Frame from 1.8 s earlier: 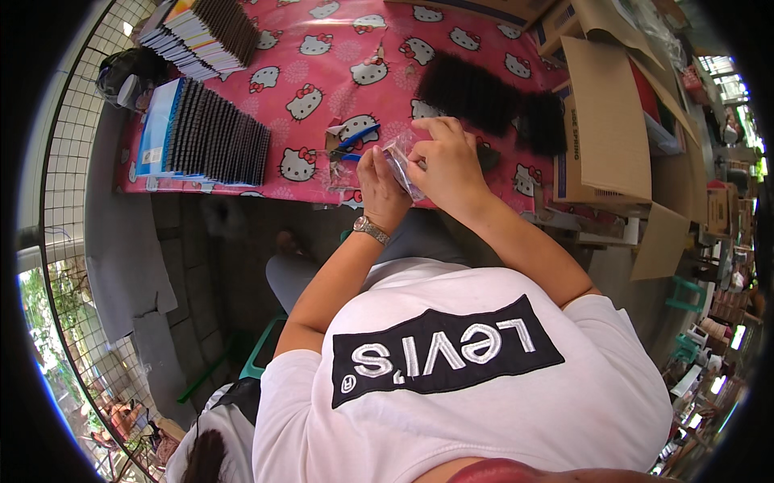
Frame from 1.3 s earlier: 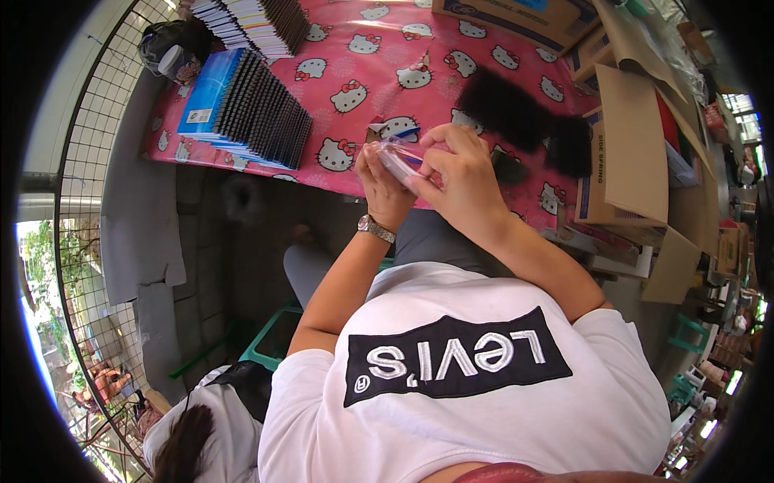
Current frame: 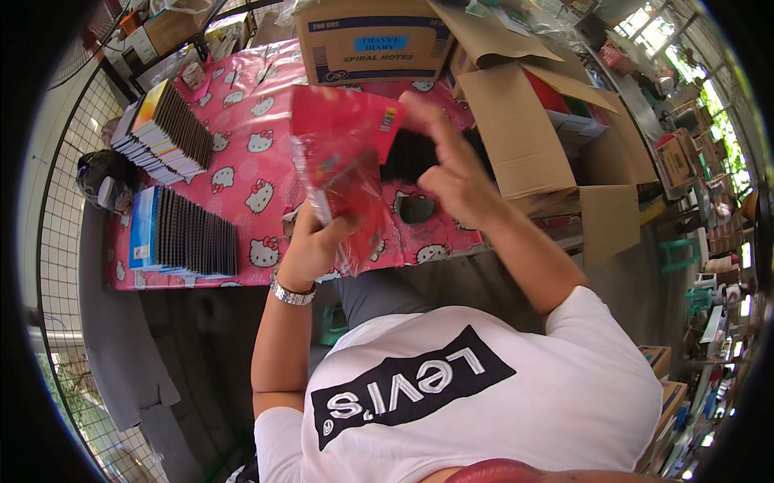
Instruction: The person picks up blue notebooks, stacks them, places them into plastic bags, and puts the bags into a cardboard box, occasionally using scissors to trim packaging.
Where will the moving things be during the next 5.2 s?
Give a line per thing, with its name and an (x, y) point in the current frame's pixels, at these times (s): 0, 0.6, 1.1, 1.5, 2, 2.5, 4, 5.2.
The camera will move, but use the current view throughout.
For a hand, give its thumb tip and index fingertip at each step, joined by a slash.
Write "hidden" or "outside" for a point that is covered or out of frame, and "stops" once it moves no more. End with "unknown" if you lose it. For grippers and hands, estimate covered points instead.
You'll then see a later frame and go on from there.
clear plastic bag of red notebook covers: (346, 205) (353, 217) (353, 214) (384, 208) (342, 237) (333, 240) outside hidden
pink notebook cover: (351, 123) (382, 151) (388, 162) (425, 176) (382, 186) (365, 178) (355, 179) outside
pink notebook cover: hidden hidden (478, 31) (466, 143) (521, 34) (497, 20) hidden hidden
left hand: (347, 219)/(354, 195) (340, 219)/(359, 188) (326, 216)/(347, 194) (357, 213)/(385, 189) (324, 247)/(346, 212) (321, 242)/(341, 206) (318, 210)/(350, 193) outside
right hand: (420, 176)/(408, 103) (512, 25)/(513, 9) (484, 23)/(473, 16) (434, 111)/(426, 105) (535, 36)/(534, 33) (519, 21)/(530, 28) outside (290, 224)/(285, 207)

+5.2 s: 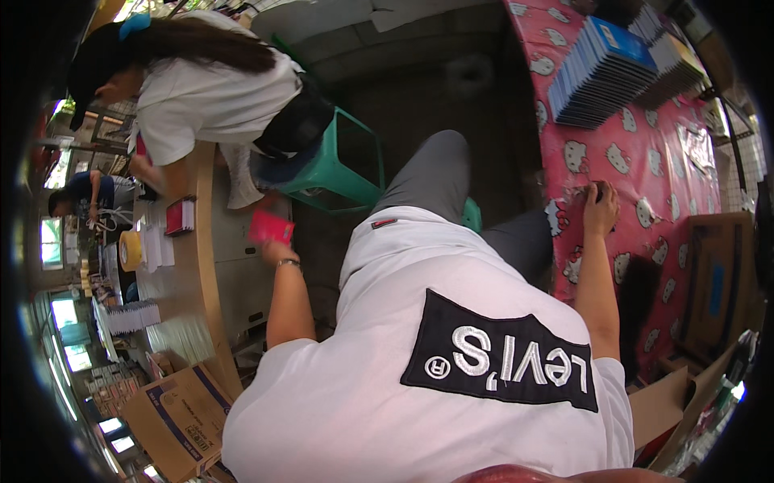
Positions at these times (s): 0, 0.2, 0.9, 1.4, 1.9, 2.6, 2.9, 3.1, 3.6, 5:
pink notebook cover: (271, 228) (234, 270) (213, 274) (339, 190) (580, 129) (693, 426) (677, 445) (685, 438) (691, 434) (688, 422)
left hand: (276, 234)/(275, 232) (256, 266)/(253, 271) (218, 280)/(221, 276) (326, 206)/(331, 194) (552, 157)/(566, 143) (549, 164)/(554, 165) (556, 172)/(560, 175) (565, 173)/(569, 176) (540, 164)/(544, 166) (538, 170)/(541, 173)
right hand: (593, 185)/(606, 181) (598, 184)/(611, 181) (600, 182)/(613, 180) (595, 183)/(600, 180) (588, 185)/(592, 148) (680, 440)/(678, 443) (666, 455)/(666, 455) (678, 440)/(679, 439) (676, 445)/(677, 446) (680, 431)/(682, 430)

